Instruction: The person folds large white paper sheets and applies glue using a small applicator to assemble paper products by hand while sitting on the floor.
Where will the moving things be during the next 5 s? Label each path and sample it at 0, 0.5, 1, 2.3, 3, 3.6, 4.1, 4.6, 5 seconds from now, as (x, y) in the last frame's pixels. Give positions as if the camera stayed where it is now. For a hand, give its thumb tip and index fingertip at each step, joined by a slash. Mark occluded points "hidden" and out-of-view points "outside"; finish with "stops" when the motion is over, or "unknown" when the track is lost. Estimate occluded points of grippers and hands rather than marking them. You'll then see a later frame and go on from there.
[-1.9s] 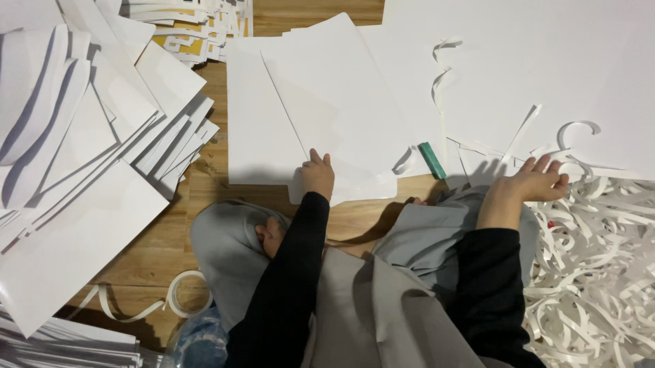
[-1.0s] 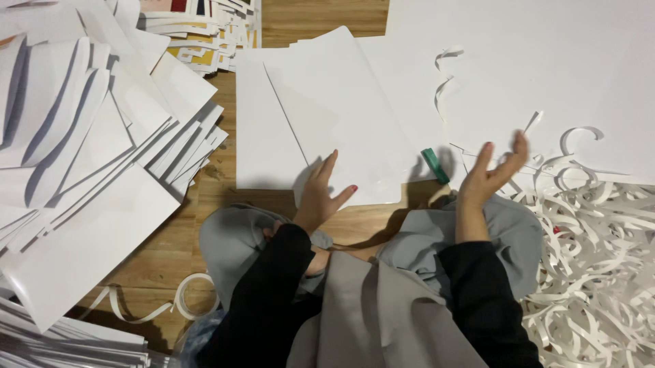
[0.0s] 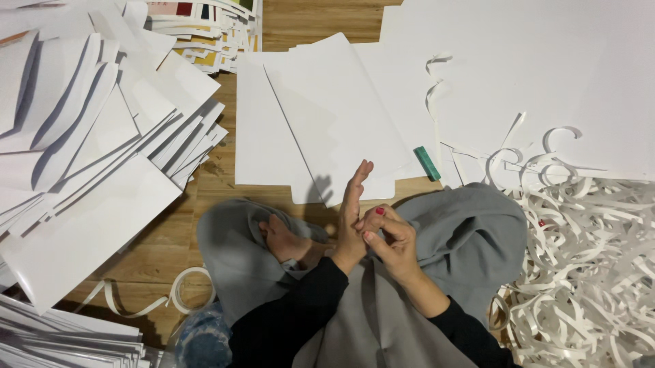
large white folded envelope: (338, 121) (337, 120) (326, 115) (330, 116) (329, 116) (331, 116) (328, 114) (329, 112) (325, 117)
small green tool: (427, 164) (427, 164) (427, 164) (427, 164) (427, 164) (427, 164) (427, 164) (406, 163) (388, 163)
left hand: (384, 206)/(365, 164) (341, 194)/(327, 166) (357, 195)/(352, 162) (344, 194)/(338, 190) (336, 185)/(333, 179) (315, 192)/(312, 179) (305, 198)/(311, 179) (320, 188)/(304, 182) (313, 193)/(305, 183)
right hand: (360, 231)/(357, 231) (416, 148)/(418, 149) (395, 163)/(399, 161) (354, 193)/(357, 184) (359, 181)/(362, 175) (388, 179)/(391, 162) (399, 174)/(387, 157) (415, 161)/(423, 149) (393, 176)/(392, 168)

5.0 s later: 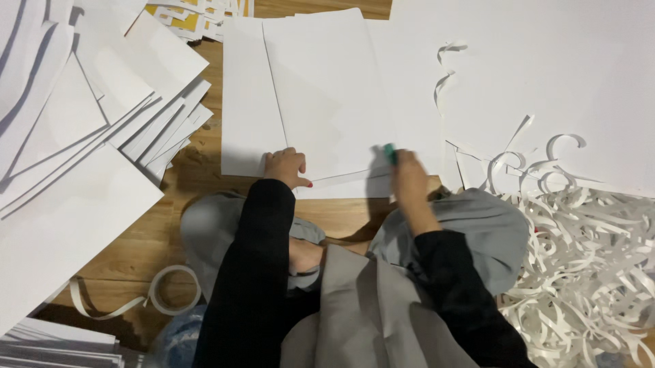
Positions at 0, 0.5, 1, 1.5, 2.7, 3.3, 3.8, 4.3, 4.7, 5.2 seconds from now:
large white folded envelope: (327, 100) (326, 96) (324, 94) (327, 96) (335, 104) (396, 121) (456, 175) (393, 204) outside hidden
small green tool: (391, 155) (390, 163) (368, 167) (298, 185) hidden hidden hidden hidden hidden hidden
left hand: (309, 183)/(301, 173) (305, 182)/(299, 171) (303, 177)/(301, 172) (298, 170)/(302, 170) (305, 156)/(283, 152) (316, 203)/(317, 195) (352, 207)/(344, 218) (302, 280)/(297, 253) (9, 273)/outside unknown
right hand: (396, 171)/(395, 162) (393, 172)/(395, 163) (376, 176)/(376, 159) (311, 196)/(303, 185) (389, 164)/(404, 149) (417, 171)/(417, 160) (471, 175)/(464, 179) (439, 255)/(440, 237) (440, 209)/(428, 196) (400, 162)/(410, 145)

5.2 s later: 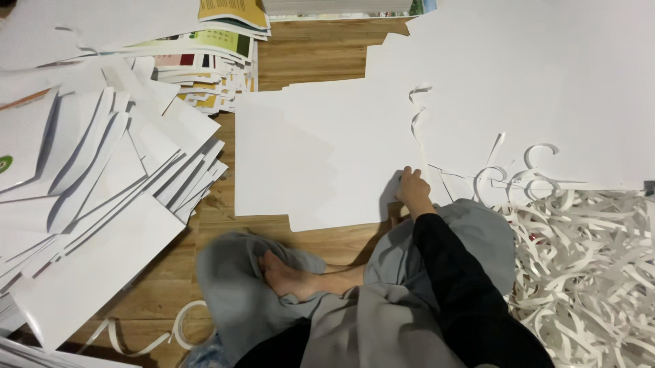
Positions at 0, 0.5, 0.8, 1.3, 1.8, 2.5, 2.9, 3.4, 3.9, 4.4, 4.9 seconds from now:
white die-cut paper sheet: (330, 153) (330, 153) (330, 153) (330, 153) (330, 153) (334, 155) (341, 151) (334, 162) (337, 164) (347, 171) (338, 171)
right hand: (401, 193)/(408, 177) (418, 156)/(419, 144) (404, 145)/(415, 132) (553, 173)/(584, 176) (415, 187)/(450, 188) (427, 178)/(441, 171) (440, 160)/(444, 156) (420, 182)/(440, 173) (418, 184)/(436, 172) (421, 190)/(429, 181) (430, 187)/(436, 175)

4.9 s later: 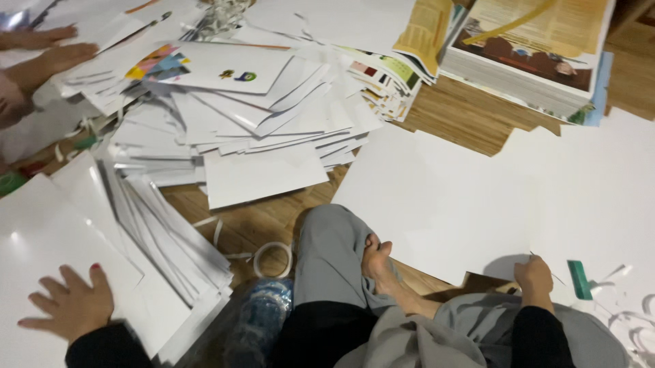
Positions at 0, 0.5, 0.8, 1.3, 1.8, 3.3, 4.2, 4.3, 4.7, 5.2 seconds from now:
white die-cut paper sheet: (435, 210) (432, 201) (446, 194) (436, 192) (437, 200) (452, 202) (446, 195) (443, 197) (439, 195) (438, 191)
left hand: (93, 269)/(59, 272) (290, 198)/(252, 169) (432, 241)/(437, 207) (442, 259)/(445, 232) (432, 252)/(424, 228) (372, 202)/(354, 194) (454, 206)/(442, 221) (453, 217)/(444, 223) (448, 230)/(441, 234) (454, 228)/(444, 231)
right hand: (523, 265)/(532, 259) (525, 256)/(536, 253) (519, 256)/(534, 258) (518, 254)/(538, 259) (512, 259)/(531, 267) (544, 254)/(552, 259) (463, 254)/(468, 223) (456, 257)/(458, 227) (479, 210)/(484, 201) (493, 177)/(503, 168)

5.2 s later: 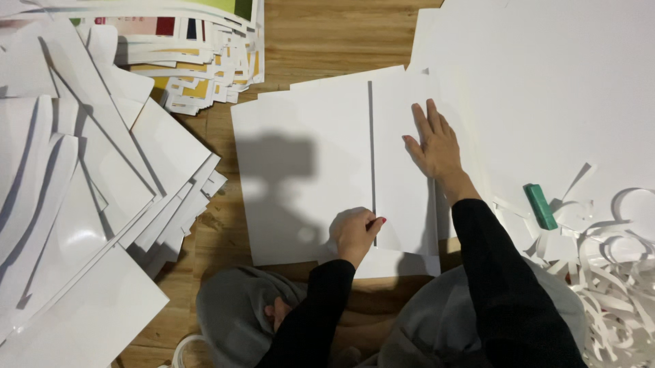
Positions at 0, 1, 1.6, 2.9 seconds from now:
white die-cut paper sheet: (348, 174) (339, 178) (336, 183) (337, 173)
left hand: (383, 221)/(375, 223) (362, 229)/(352, 237) (388, 251)/(381, 210) (397, 252)/(395, 193)
right hand: (407, 135)/(417, 108) (379, 185)/(388, 142) (403, 263)/(392, 202) (408, 205)/(403, 159)

